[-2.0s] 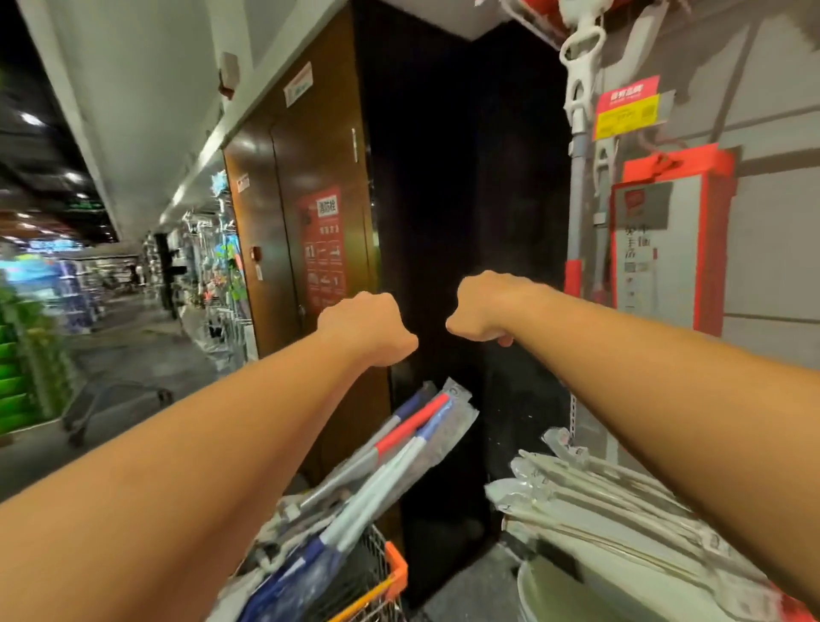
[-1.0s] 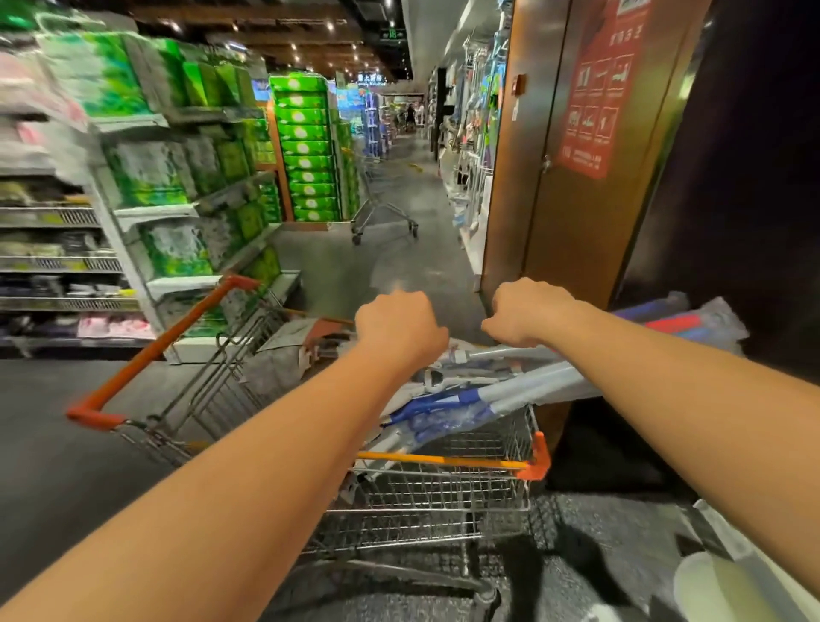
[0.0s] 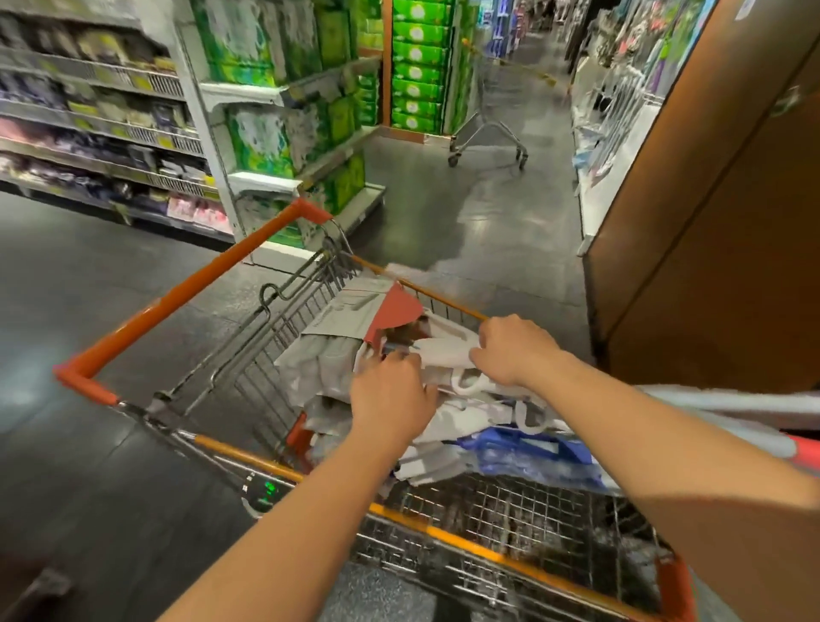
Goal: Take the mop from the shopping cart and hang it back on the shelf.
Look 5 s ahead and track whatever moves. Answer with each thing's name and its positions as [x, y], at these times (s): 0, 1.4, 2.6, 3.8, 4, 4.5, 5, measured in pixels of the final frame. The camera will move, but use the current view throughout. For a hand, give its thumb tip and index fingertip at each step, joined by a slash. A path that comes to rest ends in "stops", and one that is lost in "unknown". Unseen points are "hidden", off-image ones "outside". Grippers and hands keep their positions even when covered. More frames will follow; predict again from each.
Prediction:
sponge mop with Y-shaped white yoke: [455, 357] [462, 347] [437, 259] [221, 141] [231, 138] [371, 146] hidden
left hand: [430, 376]/[413, 365] [432, 339]/[405, 362] [414, 250]/[420, 252] [177, 134]/[183, 131] [237, 129]/[262, 119] [371, 81]/[383, 46] outside
right hand: [475, 348]/[484, 347] [445, 334]/[458, 338] [427, 205]/[432, 227] [219, 106]/[271, 126] [209, 66]/[265, 121] [382, 33]/[385, 79] outside

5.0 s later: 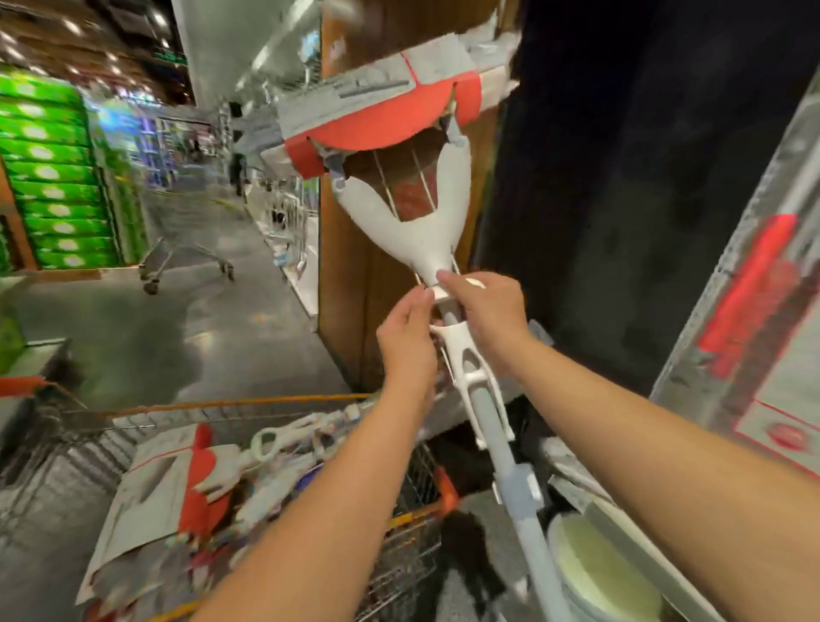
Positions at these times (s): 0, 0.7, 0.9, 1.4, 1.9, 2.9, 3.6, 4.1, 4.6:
sponge mop with Y-shaped white yoke: [459, 346] [768, 361] outside outside hidden hidden hidden hidden hidden
left hand: [428, 298]/[428, 284] [751, 287]/[766, 275] outside outside unknown
right hand: [433, 275]/[439, 294] [805, 285]/[788, 284] outside outside unknown

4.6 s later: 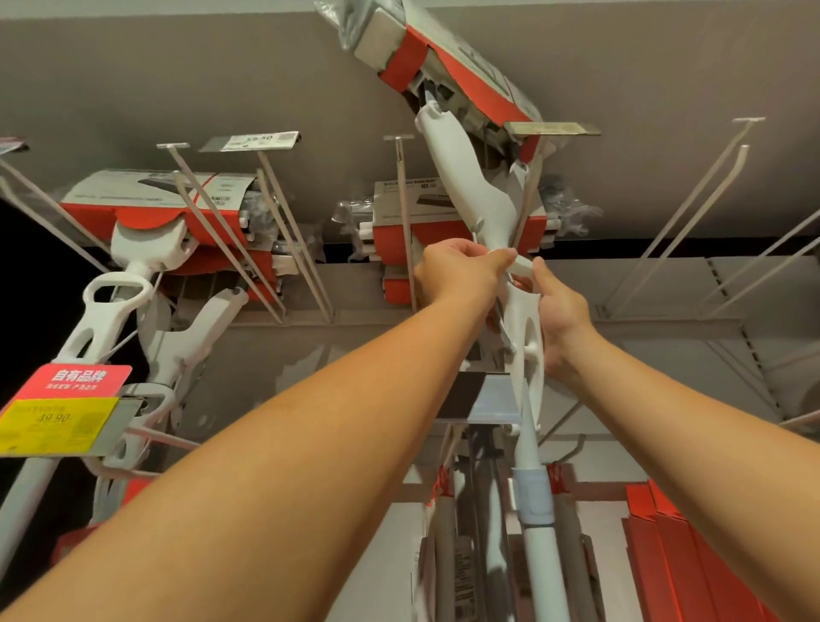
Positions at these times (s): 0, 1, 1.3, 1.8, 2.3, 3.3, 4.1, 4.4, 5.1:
sponge mop with Y-shaped white yoke: [520, 314] [508, 312] [507, 313] [510, 309] [509, 317] [504, 323] [519, 324] [531, 316] [484, 328]
left hand: [510, 248]/[495, 258] [507, 256]/[492, 267] [504, 253]/[491, 267] [504, 255]/[490, 272] [504, 262]/[484, 267] [463, 230]/[439, 204] [476, 218]/[470, 228] [453, 183]/[452, 190] [435, 228]/[428, 231]
right hand: [531, 260]/[492, 276] [504, 252]/[494, 266] [508, 253]/[496, 265] [512, 251]/[501, 265] [509, 256]/[499, 275] [495, 231]/[478, 253] [496, 209]/[480, 243] [503, 206]/[486, 242] [472, 238]/[478, 257]

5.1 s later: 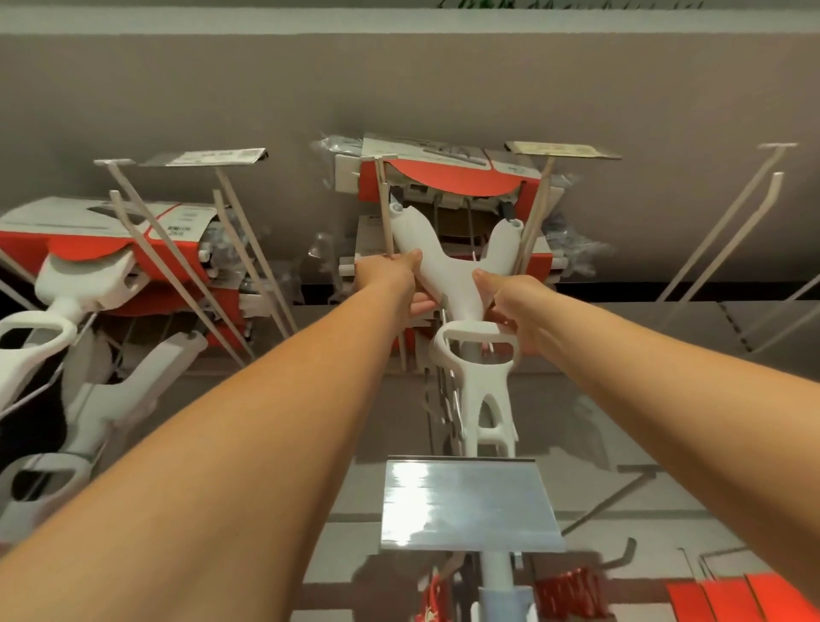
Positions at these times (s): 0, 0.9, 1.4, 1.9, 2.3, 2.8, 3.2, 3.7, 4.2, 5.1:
left hand: [423, 259]/[415, 264] [446, 320]/[439, 327] [421, 338]/[407, 348] [412, 423]/[379, 448] unknown
right hand: [466, 272]/[473, 295] [468, 310]/[483, 338] [489, 356]/[507, 361] [565, 456]/[580, 453] unknown

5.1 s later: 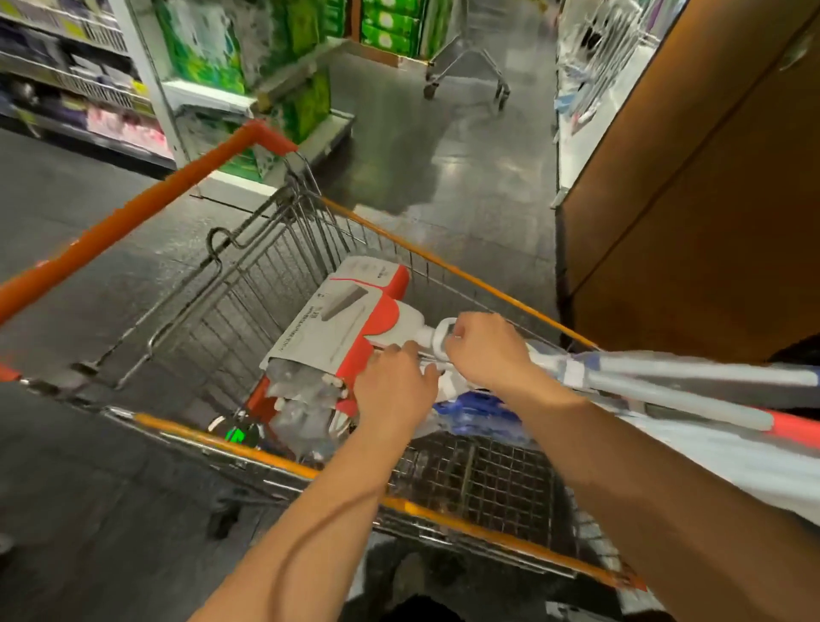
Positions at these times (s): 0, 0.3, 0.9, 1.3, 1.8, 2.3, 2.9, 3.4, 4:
sponge mop with rounded white neck and red grip: [519, 353] [519, 353] [458, 346] [472, 348] [468, 347] [467, 311] [674, 364] hidden hidden
left hand: [431, 357]/[414, 350] [432, 330]/[414, 334] [432, 339]/[423, 352] [441, 343]/[444, 346] [439, 342]/[435, 334] [426, 284]/[418, 273] [656, 312]/[692, 298] unknown
right hand: [452, 334]/[457, 342] [454, 313]/[455, 312] [425, 324]/[436, 331] [424, 325]/[440, 344] [421, 320]/[431, 331] [419, 263]/[439, 275] [741, 229]/[733, 262] unknown

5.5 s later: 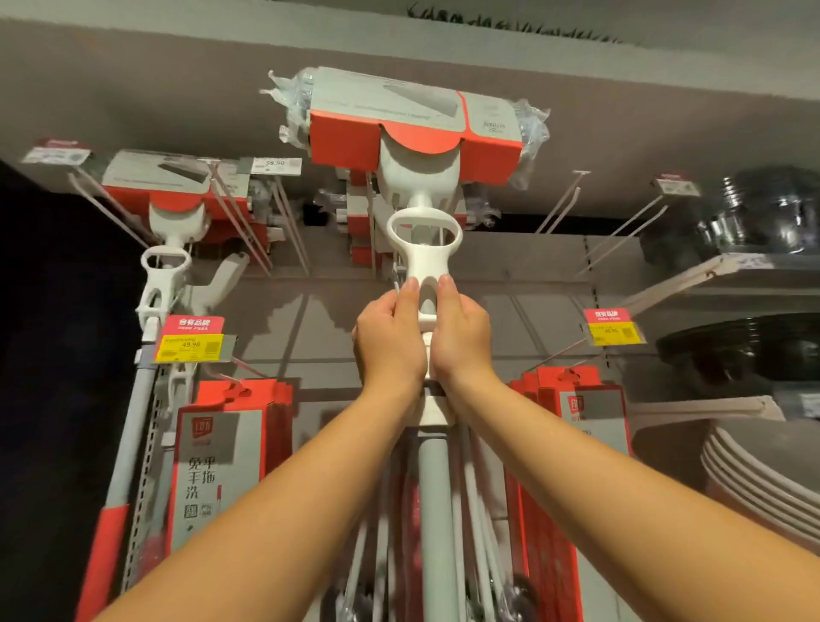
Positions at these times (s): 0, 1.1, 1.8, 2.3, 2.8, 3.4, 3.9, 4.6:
sponge mop with rounded white neck and red grip: [427, 272] [428, 220] [422, 248] [424, 267] [424, 267] [433, 274] stops
left hand: [407, 278]/[428, 312] [422, 222]/[428, 250] [419, 255]/[422, 272] [424, 277]/[421, 285] [417, 290]/[414, 290] [413, 330]/[409, 326] [402, 396]/[385, 395] outside
right hand: [441, 276]/[411, 300] [444, 222]/[429, 235] [434, 251]/[420, 263] [435, 269]/[426, 283] [430, 287]/[431, 294] [437, 331]/[443, 332] [447, 399]/[443, 395] outside

